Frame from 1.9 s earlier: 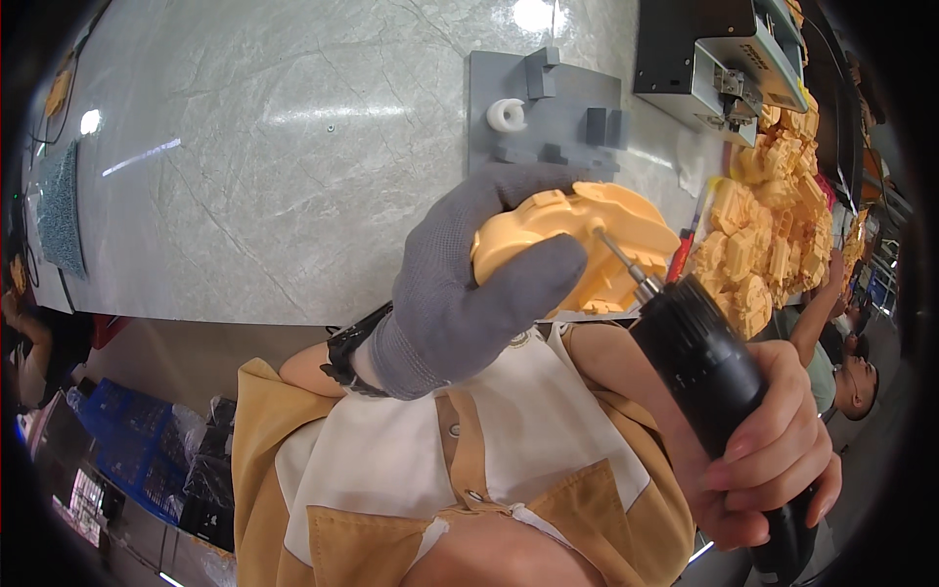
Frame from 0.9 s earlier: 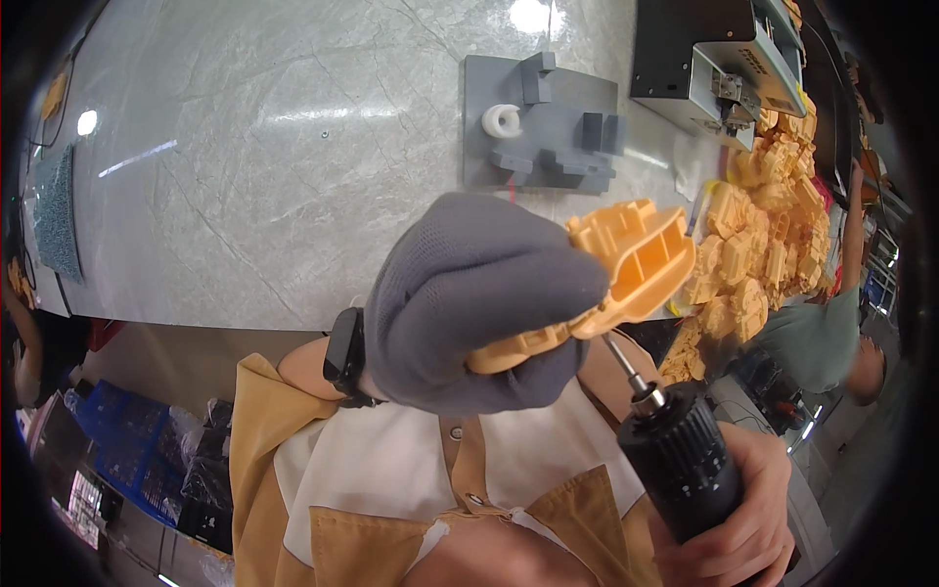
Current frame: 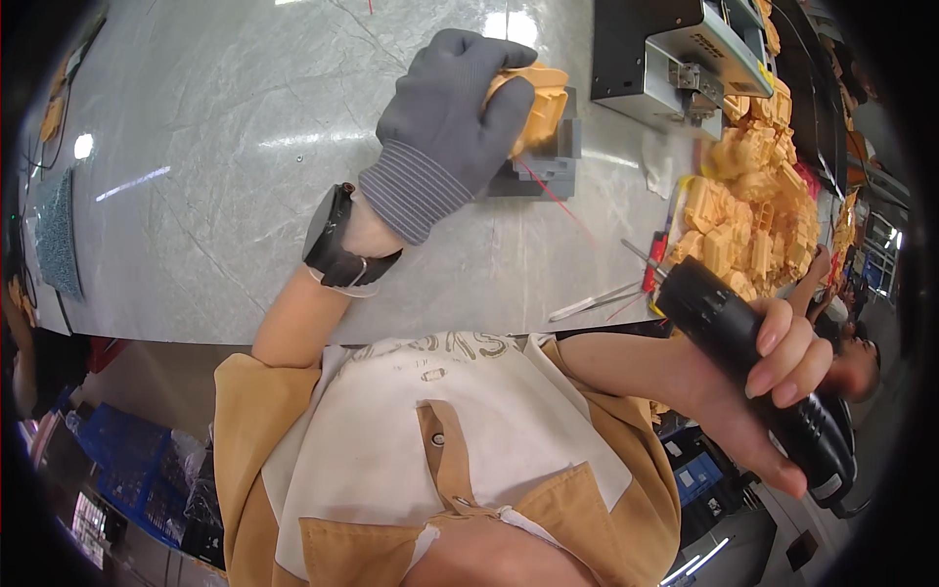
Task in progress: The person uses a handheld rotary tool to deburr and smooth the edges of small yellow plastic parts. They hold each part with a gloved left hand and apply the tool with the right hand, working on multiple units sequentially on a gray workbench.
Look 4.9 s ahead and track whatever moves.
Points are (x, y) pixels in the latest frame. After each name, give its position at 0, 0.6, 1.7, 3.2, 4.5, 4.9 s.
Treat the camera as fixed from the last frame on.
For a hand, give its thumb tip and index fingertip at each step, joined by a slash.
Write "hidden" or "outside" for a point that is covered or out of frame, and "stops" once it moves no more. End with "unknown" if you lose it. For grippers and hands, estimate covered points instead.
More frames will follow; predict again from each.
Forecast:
yellow plastic housing part: (525, 109) (527, 144) (526, 140) (521, 146) (516, 139) (523, 143)
black handheld rotary tool: (751, 367) (750, 359) (748, 222) (660, 75) (684, 56) (652, 72)
left hand: (524, 95)/(511, 50) (507, 113)/(501, 80) (516, 190)/(518, 80) (516, 190)/(509, 83) (516, 188)/(490, 76) (505, 206)/(496, 123)
right hand: (775, 520)/(852, 382) (785, 499)/(846, 373) (862, 347)/(860, 136) (664, 15)/outside unknown

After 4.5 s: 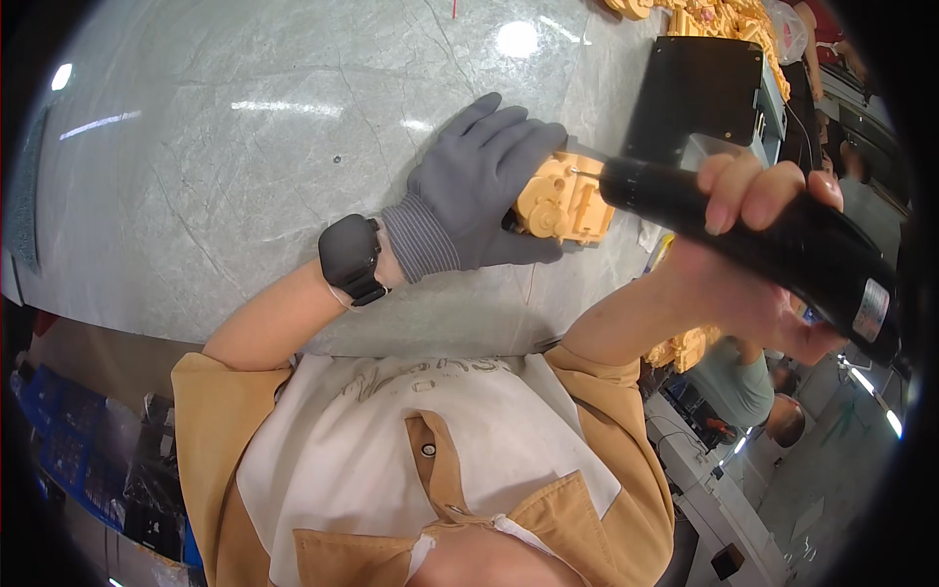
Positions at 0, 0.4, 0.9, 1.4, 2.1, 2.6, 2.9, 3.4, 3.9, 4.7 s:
yellow plastic housing part: (563, 198) (568, 202) (566, 199) (571, 209) (577, 204) (566, 212) (574, 205) (579, 210) (580, 205) (591, 206)
black handheld rotary tool: (756, 232) (729, 232) (689, 246) (692, 265) (701, 243) (713, 215) (738, 216) (745, 235) (705, 276) (690, 299)
left hand: (546, 238)/(562, 135) (535, 253)/(554, 181) (536, 242)/(571, 195) (542, 255)/(567, 200) (547, 247)/(566, 187) (527, 223)/(571, 168) (551, 241)/(568, 154) (549, 247)/(581, 146) (566, 230)/(561, 139) (563, 259)/(558, 194)
right hand: (835, 381)/(834, 184) (804, 339)/(830, 203) (801, 239)/(834, 216) (797, 255)/(832, 241) (798, 260)/(832, 208) (806, 236)/(801, 221) (827, 255)/(823, 236) (821, 258)/(831, 220) (756, 335)/(805, 284) (786, 276)/(797, 286)

